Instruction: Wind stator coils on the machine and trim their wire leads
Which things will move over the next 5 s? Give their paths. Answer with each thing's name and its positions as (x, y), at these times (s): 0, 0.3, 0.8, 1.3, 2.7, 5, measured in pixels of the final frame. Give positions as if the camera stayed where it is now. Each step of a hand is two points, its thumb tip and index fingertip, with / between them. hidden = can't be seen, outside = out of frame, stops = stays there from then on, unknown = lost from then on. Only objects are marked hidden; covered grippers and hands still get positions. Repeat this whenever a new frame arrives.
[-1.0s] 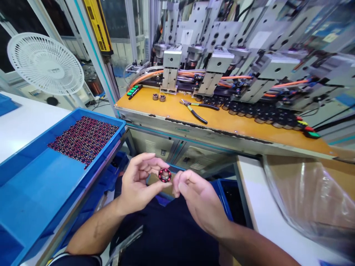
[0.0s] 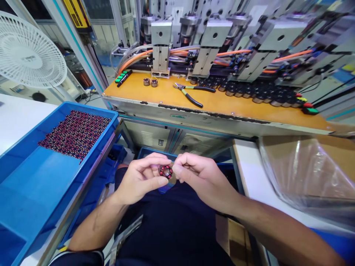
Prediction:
red-wound stator coil: (165, 171) (167, 173) (171, 186) (168, 184) (167, 191) hidden
left hand: (169, 183)/(170, 162) (168, 183)/(168, 164) (170, 195)/(174, 175) (167, 191)/(171, 173) (171, 212)/(173, 184) unknown
right hand: (174, 166)/(178, 179) (176, 177)/(182, 179) (175, 178)/(173, 171) (175, 167)/(180, 175) (175, 191)/(176, 201) unknown

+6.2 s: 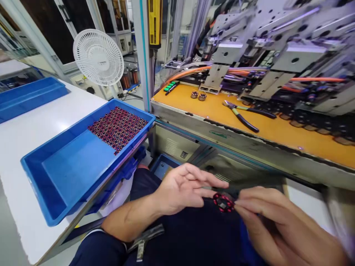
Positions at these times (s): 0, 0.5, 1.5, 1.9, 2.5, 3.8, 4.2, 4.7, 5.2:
red-wound stator coil: (224, 202) (220, 183) (227, 191) (221, 183) (229, 179) (224, 187) (218, 187) (204, 172) (198, 161)
green and black cutting pliers: (240, 113) (240, 113) (240, 113) (240, 113) (240, 113) (240, 113) (240, 113) (238, 112) (245, 199)
left hand: (208, 204)/(205, 188) (215, 201)/(207, 186) (227, 201)/(215, 187) (220, 197)/(220, 183) (200, 164)/(202, 160) (219, 194)/(232, 190) (213, 196)/(229, 194) (200, 180)/(214, 178) (196, 168)/(204, 163)
right hand: (234, 204)/(230, 204) (241, 188)/(239, 194) (248, 190)/(249, 200) (226, 194)/(226, 200) (225, 181)/(235, 177) (286, 207)/(264, 193) (243, 177)/(248, 192) (225, 123)/(240, 116) (241, 211)/(237, 181)

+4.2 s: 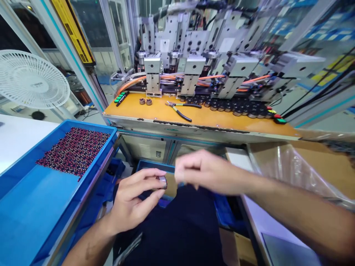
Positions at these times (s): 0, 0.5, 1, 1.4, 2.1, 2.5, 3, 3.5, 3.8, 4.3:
red-wound stator coil: (161, 182) (149, 173) (144, 164) (146, 168) (147, 169) (147, 172) (148, 174) stops
green and black cutting pliers: (177, 109) (178, 111) (187, 181) (169, 194) (169, 192) (176, 186) (174, 197) (170, 196) (170, 196) (174, 191)
left hand: (161, 191)/(167, 185) (149, 181)/(155, 176) (145, 171)/(147, 165) (147, 175)/(150, 169) (147, 176)/(150, 170) (148, 180)/(146, 174) (148, 184)/(135, 167) (147, 186)/(136, 169) (147, 186)/(136, 169) (146, 185)/(139, 167)
right hand: (175, 166)/(181, 176) (171, 122)/(180, 113) (188, 192)/(178, 170) (176, 214)/(160, 183) (173, 211)/(158, 195) (175, 207)/(166, 183) (187, 221)/(173, 186) (181, 220)/(168, 186) (179, 218)/(166, 185) (178, 211)/(167, 198)

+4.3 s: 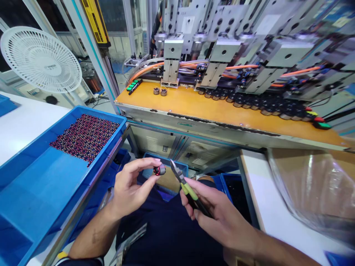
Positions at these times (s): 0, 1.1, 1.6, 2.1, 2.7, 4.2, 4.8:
red-wound stator coil: (159, 170) (133, 170) (67, 183) (82, 165) hidden hidden hidden
copper-wound stator coil: (156, 91) (156, 91) (156, 91) (156, 91) (156, 91) (167, 167) (169, 176)
green and black cutting pliers: (187, 189) (190, 100) (191, 102) (192, 103) (187, 100) (191, 100) (191, 100)
left hand: (157, 180)/(153, 161) (132, 172)/(136, 160) (73, 184)/(75, 178) (86, 172)/(88, 163) (122, 129)/(126, 115) (170, 177)/(159, 139) (169, 184)/(160, 154)
right hand: (190, 211)/(178, 196) (190, 105)/(194, 101) unknown

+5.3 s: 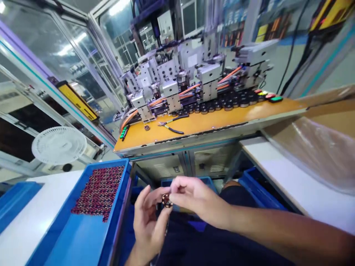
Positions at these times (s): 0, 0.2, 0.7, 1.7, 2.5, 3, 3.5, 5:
copper-wound stator coil: (167, 200) (166, 201) (175, 207) (183, 218) (179, 212) (180, 215) (175, 211) (182, 213)
left hand: (164, 206)/(146, 185) (167, 208)/(154, 186) (181, 217)/(176, 199) (184, 228)/(184, 207) (181, 222)/(178, 205) (180, 225)/(178, 207) (181, 228)/(174, 201) (185, 224)/(184, 207)
right hand: (166, 197)/(173, 196) (176, 200)/(183, 207) (174, 205)/(186, 208) (181, 218)/(176, 204) (181, 216)/(188, 209) (182, 207)/(190, 217) (182, 210)/(193, 220) (188, 208)/(186, 212)

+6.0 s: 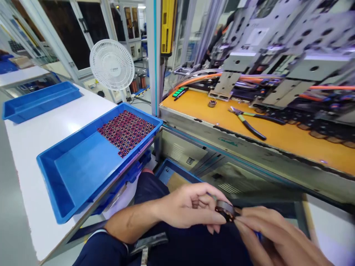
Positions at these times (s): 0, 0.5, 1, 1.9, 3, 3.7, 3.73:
copper-wound stator coil: (225, 211) (228, 215) (222, 203) (225, 210) (222, 190) (224, 195) (225, 195)
left hand: (226, 224)/(229, 207) (215, 207)/(225, 199) (216, 220)/(202, 194) (214, 196)/(225, 214) (223, 205)/(220, 189) (226, 209)/(221, 192) (226, 208)/(222, 191)
right hand: (240, 222)/(238, 222) (249, 218)/(241, 223) (245, 210)/(239, 212) (244, 209)/(238, 215) (230, 201)/(228, 211) (240, 206)/(209, 192) (237, 206)/(209, 191)

